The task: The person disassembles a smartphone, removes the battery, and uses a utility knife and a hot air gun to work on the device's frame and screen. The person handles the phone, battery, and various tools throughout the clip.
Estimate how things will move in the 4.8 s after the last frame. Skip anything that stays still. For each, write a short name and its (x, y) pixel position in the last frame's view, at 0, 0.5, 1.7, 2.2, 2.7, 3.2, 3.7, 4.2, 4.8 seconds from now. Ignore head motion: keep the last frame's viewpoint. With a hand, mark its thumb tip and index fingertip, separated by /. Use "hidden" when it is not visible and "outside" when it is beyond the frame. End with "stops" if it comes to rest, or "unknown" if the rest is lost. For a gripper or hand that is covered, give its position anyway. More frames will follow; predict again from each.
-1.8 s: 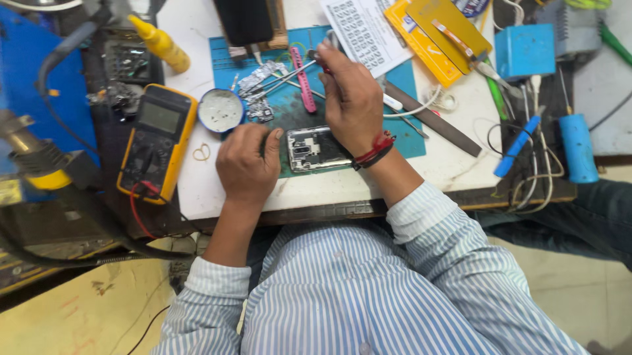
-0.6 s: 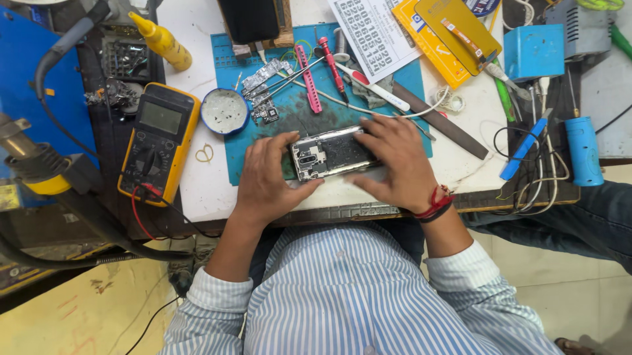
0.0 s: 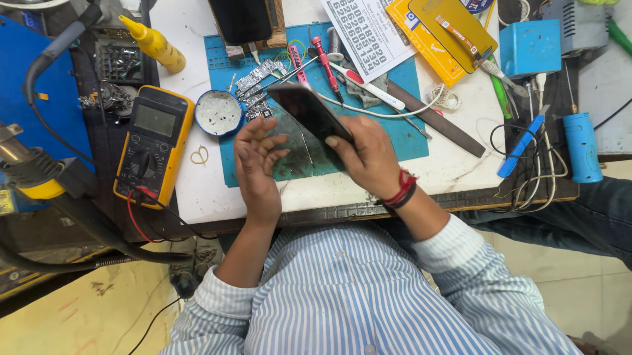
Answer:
smartphone body with battery: (311, 114) (309, 155) (330, 150) (348, 147) (356, 147) (355, 139) (354, 137) (321, 138) (315, 119)
silver and black phone back frame: (318, 154) (309, 155) (332, 156) (350, 149) (358, 149) (355, 143) (353, 141) (321, 140) (315, 119)
left hand: (241, 151)/(260, 122) (305, 163)/(322, 143) (308, 156)/(335, 127) (316, 161)/(337, 137) (327, 155)/(334, 145) (329, 150)/(331, 144) (332, 147)/(334, 140) (318, 143)/(319, 127) (316, 128)/(316, 112)
right hand: (330, 141)/(329, 121) (345, 140)/(336, 111) (355, 149)/(367, 134) (359, 146)/(376, 136) (367, 148)/(382, 141) (367, 146)/(369, 140) (360, 146)/(360, 138) (351, 139)/(354, 131) (333, 122)/(335, 95)

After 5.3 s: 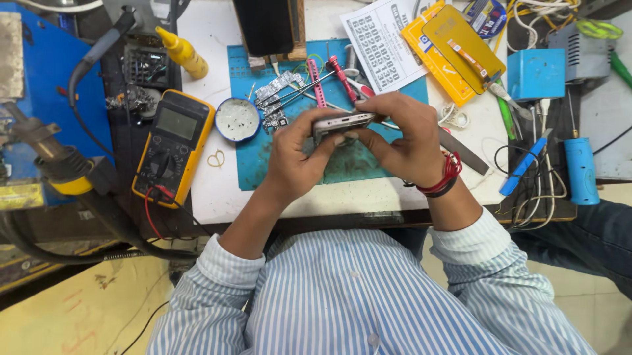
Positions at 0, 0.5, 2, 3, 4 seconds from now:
smartphone body with battery: (342, 123) (343, 141) (302, 126) (287, 120) (298, 108)
silver and black phone back frame: (342, 123) (343, 143) (302, 127) (287, 120) (298, 108)
left hand: (335, 138)/(335, 117) (335, 146)/(344, 129) (294, 129)/(282, 115) (269, 117)/(261, 105) (268, 104)/(263, 90)
right hand: (357, 133)/(367, 105) (363, 147)/(378, 133) (330, 148)/(351, 137) (321, 143)/(339, 141) (334, 127)/(344, 137)

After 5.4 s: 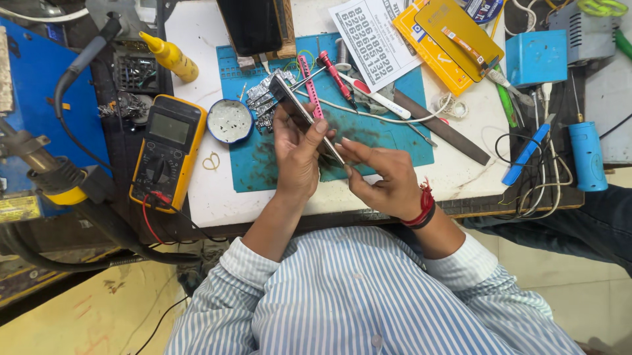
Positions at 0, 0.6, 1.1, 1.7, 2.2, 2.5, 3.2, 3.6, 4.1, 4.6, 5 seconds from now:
smartphone body with battery: (306, 120) (317, 133) (318, 139) (325, 133) (330, 136) (343, 143) (310, 141) (226, 129) (312, 152) (348, 160) (350, 157)
silver and black phone back frame: (308, 120) (319, 131) (318, 134) (325, 129) (330, 132) (345, 140) (311, 138) (226, 122) (312, 148) (348, 160) (350, 157)
left hand: (320, 124)/(296, 100) (331, 141)/(296, 101) (359, 154)/(311, 105) (367, 162)/(325, 116) (368, 157)/(313, 105) (361, 167)/(329, 102) (342, 154)/(293, 95) (229, 131)/(155, 96) (313, 159)/(264, 110) (330, 187)/(311, 137) (331, 186)/(296, 120)
right hand: (350, 171)/(345, 136) (355, 164)/(366, 147) (352, 149)/(351, 112) (350, 149)/(347, 136) (352, 158)/(360, 146) (370, 161)/(360, 131) (370, 162)/(373, 125) (288, 170)/(279, 164) (341, 187)/(324, 133) (357, 154)/(364, 114) (343, 84)/(342, 65)

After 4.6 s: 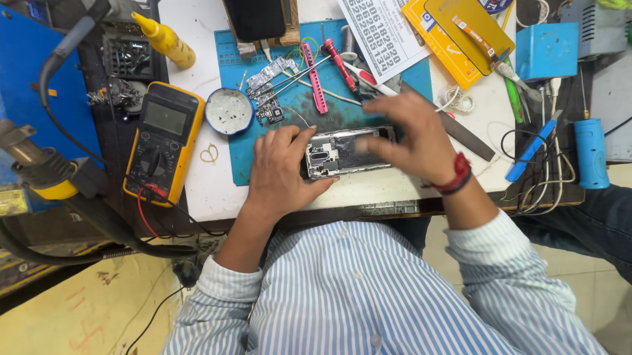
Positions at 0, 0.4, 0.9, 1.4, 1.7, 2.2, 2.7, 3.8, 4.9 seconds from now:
red precision screwdriver: (341, 65) (340, 62) (339, 116) (322, 125) (307, 129) (303, 125) (301, 125) (309, 116) (305, 122)
left hand: (331, 181)/(313, 129) (332, 180)/(298, 111) (337, 179)/(296, 109) (335, 177)/(296, 109) (334, 176)/(293, 109) (336, 176)/(295, 109) (334, 175)/(292, 108) stops
right hand: (360, 148)/(368, 107) (346, 74)/(346, 54) (336, 129)/(360, 85) (321, 136)/(330, 106) (313, 136)/(310, 122) (309, 128)/(300, 113) (313, 132)/(306, 114) (311, 123)/(309, 101) (309, 126)/(306, 110)

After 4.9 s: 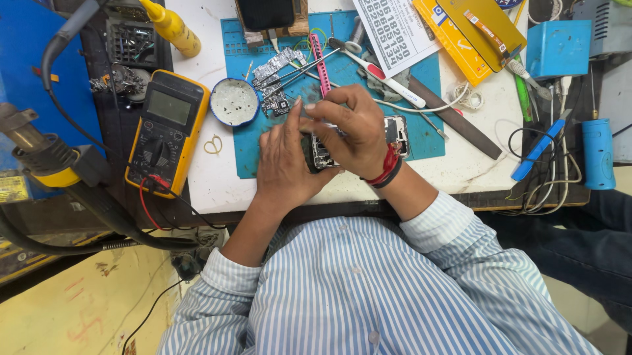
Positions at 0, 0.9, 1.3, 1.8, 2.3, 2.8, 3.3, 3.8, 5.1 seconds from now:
smartphone body with battery: (359, 142) (359, 142) (353, 145) (338, 145) (315, 141) (315, 135) (299, 136) (293, 137) (299, 143)
silver and black phone back frame: (359, 142) (359, 142) (353, 145) (339, 145) (331, 139) (322, 133) (301, 136) (294, 137) (299, 143)
red precision screwdriver: (314, 114) (315, 104) (319, 90) (324, 72) stops
left hand: (342, 173)/(294, 101) (342, 176)/(292, 100) (337, 173)/(290, 98) (332, 171)/(275, 101) (307, 139)/(291, 88) (288, 138)/(279, 95) (242, 128)/(267, 91) (225, 126)/(261, 89) (241, 134)/(270, 103)
right hand: (315, 119)/(313, 104) (313, 102)/(305, 80) (327, 71)/(317, 45) (354, 172)/(344, 119) (344, 154)/(331, 129) (319, 172)/(328, 124) (311, 177)/(319, 131) (296, 97)/(286, 89) (324, 194)/(320, 131)

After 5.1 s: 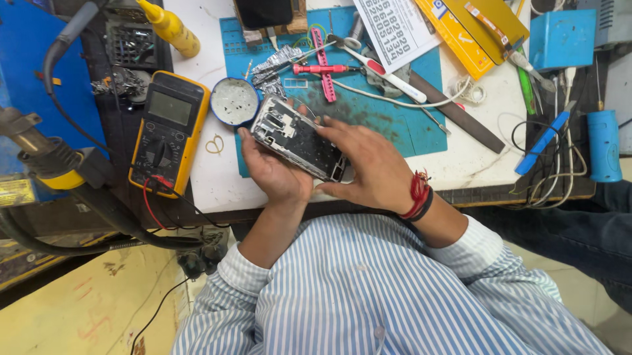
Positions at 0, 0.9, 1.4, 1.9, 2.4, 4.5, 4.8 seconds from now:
smartphone body with battery: (300, 141) (326, 142) (339, 147) (341, 145) stops
silver and black phone back frame: (300, 141) (348, 42) stops
left hand: (243, 133)/(271, 101) (274, 130)/(288, 105) (286, 124)/(265, 90) unknown
right hand: (326, 191)/(321, 128) (346, 168)/(346, 123) (356, 168)/(352, 137) (351, 170)/(354, 149) (352, 171)/(355, 152) (357, 167)/(361, 152) (362, 155)/(366, 138)

